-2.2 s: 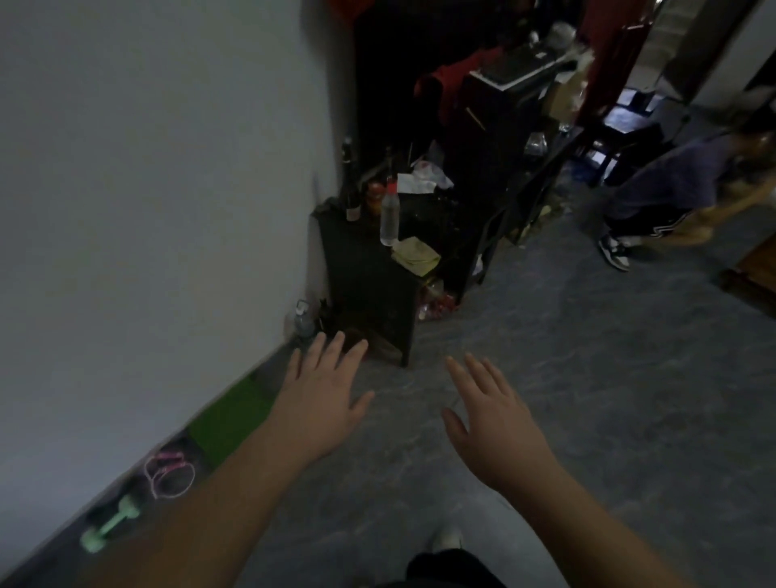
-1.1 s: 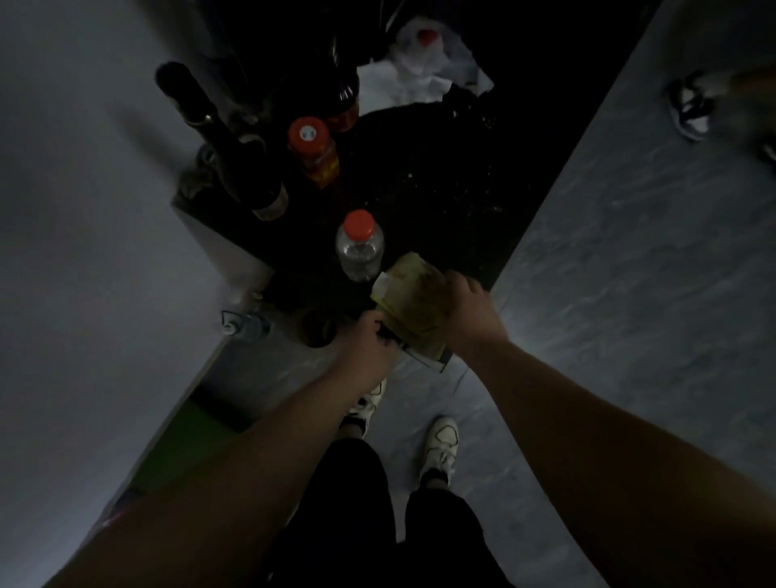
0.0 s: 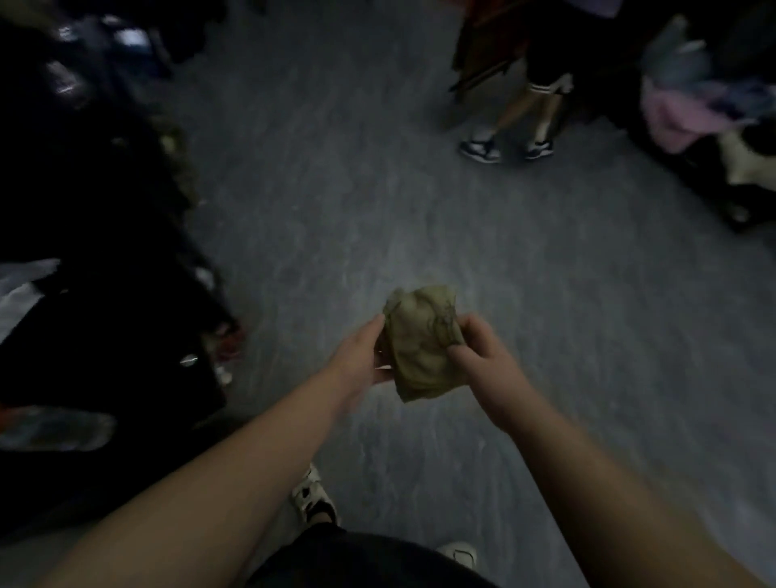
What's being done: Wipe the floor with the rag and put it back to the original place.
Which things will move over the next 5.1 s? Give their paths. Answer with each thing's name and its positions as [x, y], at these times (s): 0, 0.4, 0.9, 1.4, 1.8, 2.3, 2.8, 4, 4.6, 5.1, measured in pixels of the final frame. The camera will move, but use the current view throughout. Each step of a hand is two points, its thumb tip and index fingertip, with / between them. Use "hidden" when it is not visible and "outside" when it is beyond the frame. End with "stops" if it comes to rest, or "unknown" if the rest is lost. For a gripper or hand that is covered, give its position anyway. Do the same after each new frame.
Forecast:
olive-green rag with yellow trim: [423, 342] outside outside outside outside outside outside outside outside outside
left hand: [382, 319]/[402, 328] outside outside outside outside outside outside outside outside outside
right hand: [448, 353]/[439, 340] outside outside outside outside outside outside outside outside outside

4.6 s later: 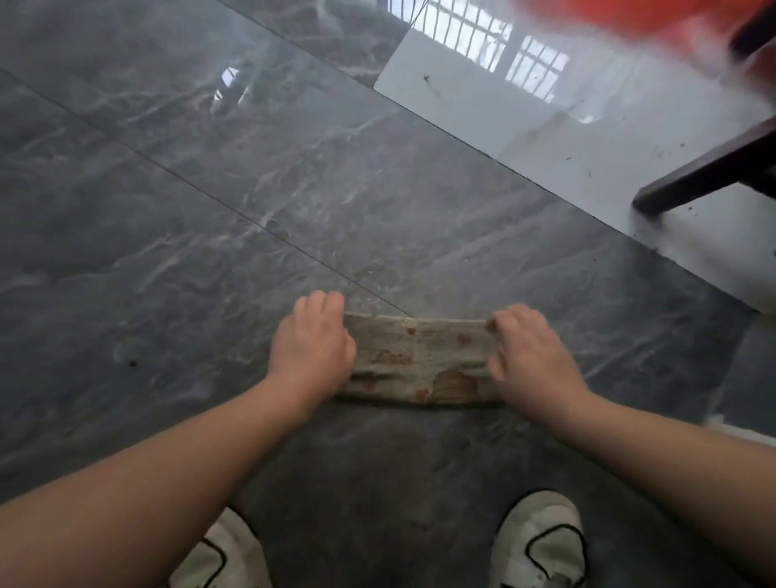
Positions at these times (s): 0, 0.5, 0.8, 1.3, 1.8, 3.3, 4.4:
olive-green rag with yellow trim: [421, 360] [415, 355] [414, 353] [422, 316] [439, 240] [408, 352] [446, 163]
left hand: [345, 329]/[338, 311] [409, 374]/[405, 326] [407, 371]/[403, 321] [418, 325]/[418, 276] [438, 249]/[440, 201] [403, 376]/[387, 325] [444, 175]/[433, 127]
right hand: [496, 356]/[492, 332] [426, 379]/[431, 337] [422, 375]/[435, 328] [428, 337]/[444, 293] [445, 262]/[463, 222] [415, 369]/[448, 325] [451, 172]/[485, 135]

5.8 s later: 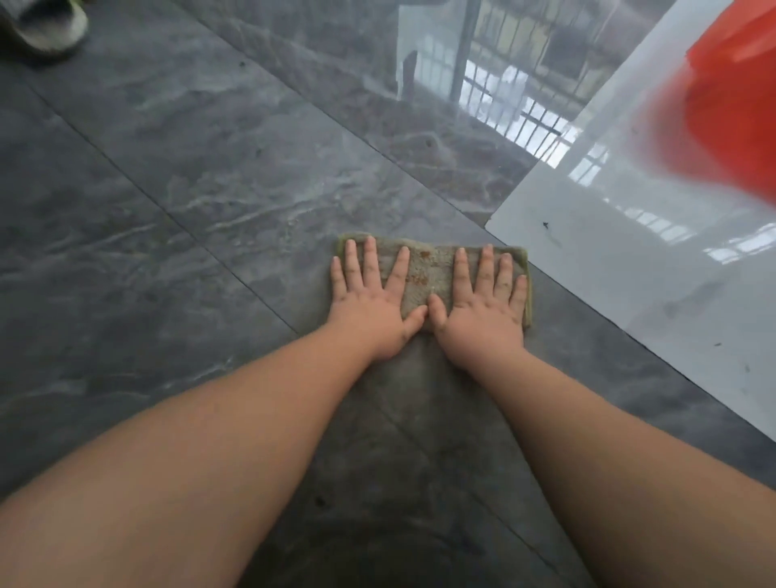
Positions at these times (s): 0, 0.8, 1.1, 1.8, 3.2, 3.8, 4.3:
olive-green rag with yellow trim: [430, 282] [424, 249] [391, 351] [324, 431] [300, 243] [334, 136] [335, 123]
left hand: [426, 303]/[400, 244] [417, 269]/[393, 212] [382, 375]/[355, 311] [323, 459]/[281, 396] [295, 266]/[274, 213] [324, 148]/[314, 101] [324, 139]/[316, 90]
right hand: [433, 294]/[465, 248] [423, 259]/[455, 217] [389, 370]/[424, 317] [327, 451]/[351, 379] [297, 260]/[336, 209] [331, 148]/[368, 118] [330, 134]/[368, 104]

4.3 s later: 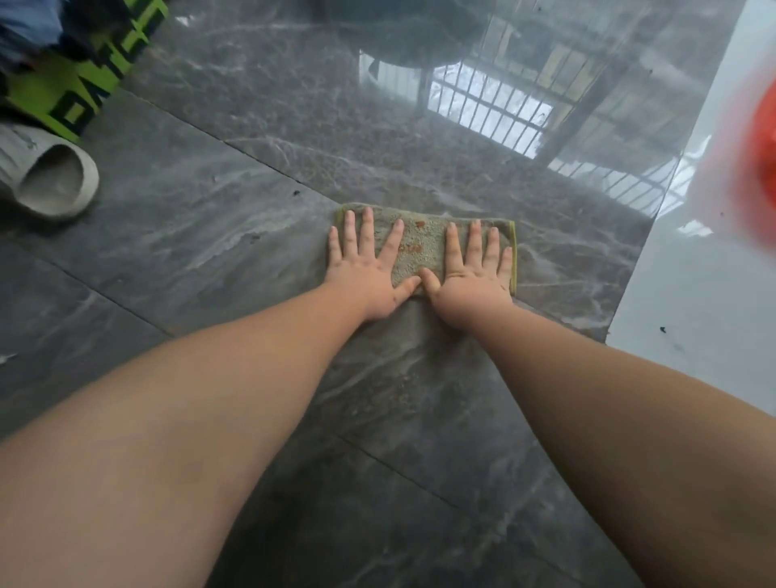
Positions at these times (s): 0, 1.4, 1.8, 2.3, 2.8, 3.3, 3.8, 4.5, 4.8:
olive-green rag with yellow trim: [423, 252] [308, 322] [285, 203] [264, 280] [200, 380] [412, 554] [482, 412] [529, 272] [522, 401]
left hand: [418, 274]/[394, 217] [306, 339]/[270, 291] [284, 217]/[250, 173] [264, 295]/[224, 246] [215, 401]/[151, 380] [416, 580]/[360, 520] [475, 432]/[460, 366] [522, 285]/[518, 229] [515, 419]/[513, 353]
right hand: [423, 268]/[454, 224] [313, 338]/[323, 288] [287, 213]/[298, 171] [267, 301]/[277, 249] [217, 392]/[200, 349] [434, 575]/[426, 511] [488, 431]/[515, 385] [533, 288]/[564, 257] [525, 420]/[569, 386]

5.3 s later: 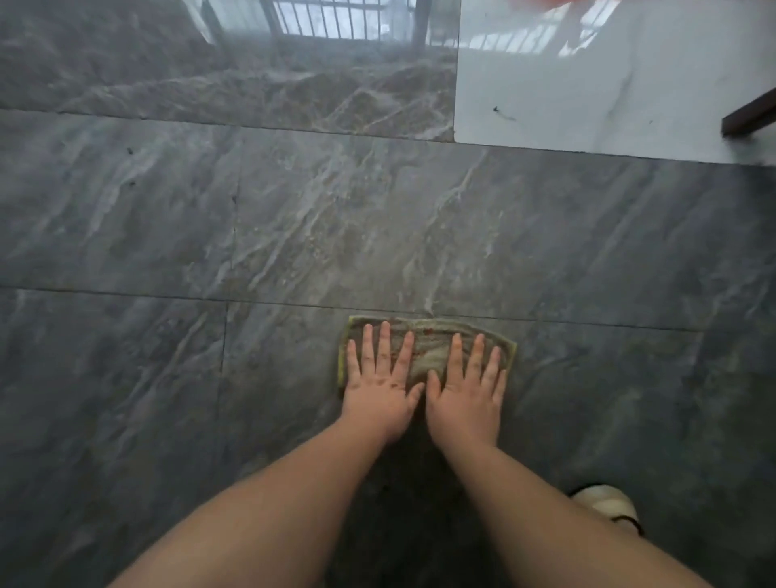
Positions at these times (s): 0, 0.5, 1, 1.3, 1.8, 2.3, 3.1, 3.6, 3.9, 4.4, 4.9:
olive-green rag with yellow trim: [426, 361] [499, 341] [565, 208] [569, 199] [485, 288] [384, 316] [382, 313] [407, 287] hidden hidden hidden
left hand: [421, 379]/[404, 330] [491, 356]/[484, 313] [563, 220]/[558, 178] [566, 214]/[562, 170] [481, 305]/[472, 257] [377, 333]/[357, 285] [316, 300]/[305, 311] [277, 290]/[279, 288] unknown
right hand: [431, 370]/[461, 334] [513, 364]/[537, 322] [575, 215]/[607, 180] [578, 206]/[610, 170] [492, 307]/[525, 266] [407, 333]/[418, 289] [440, 296]/[447, 308] [523, 258]/[519, 263] unknown

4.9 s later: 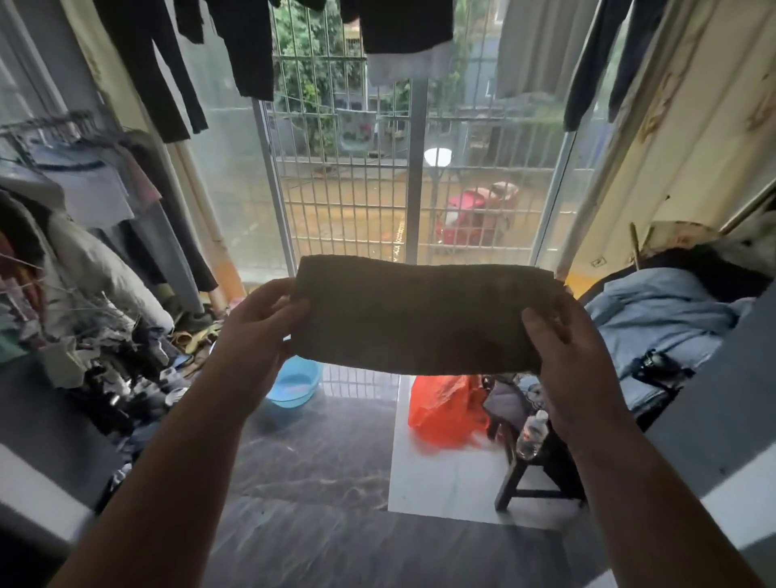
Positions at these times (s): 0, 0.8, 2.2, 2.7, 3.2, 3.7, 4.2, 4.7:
olive-green rag with yellow trim: [422, 318] outside hidden hidden hidden hidden hidden hidden
left hand: [303, 303]/[317, 288] outside unknown
right hand: [525, 306]/[526, 289] outside unknown

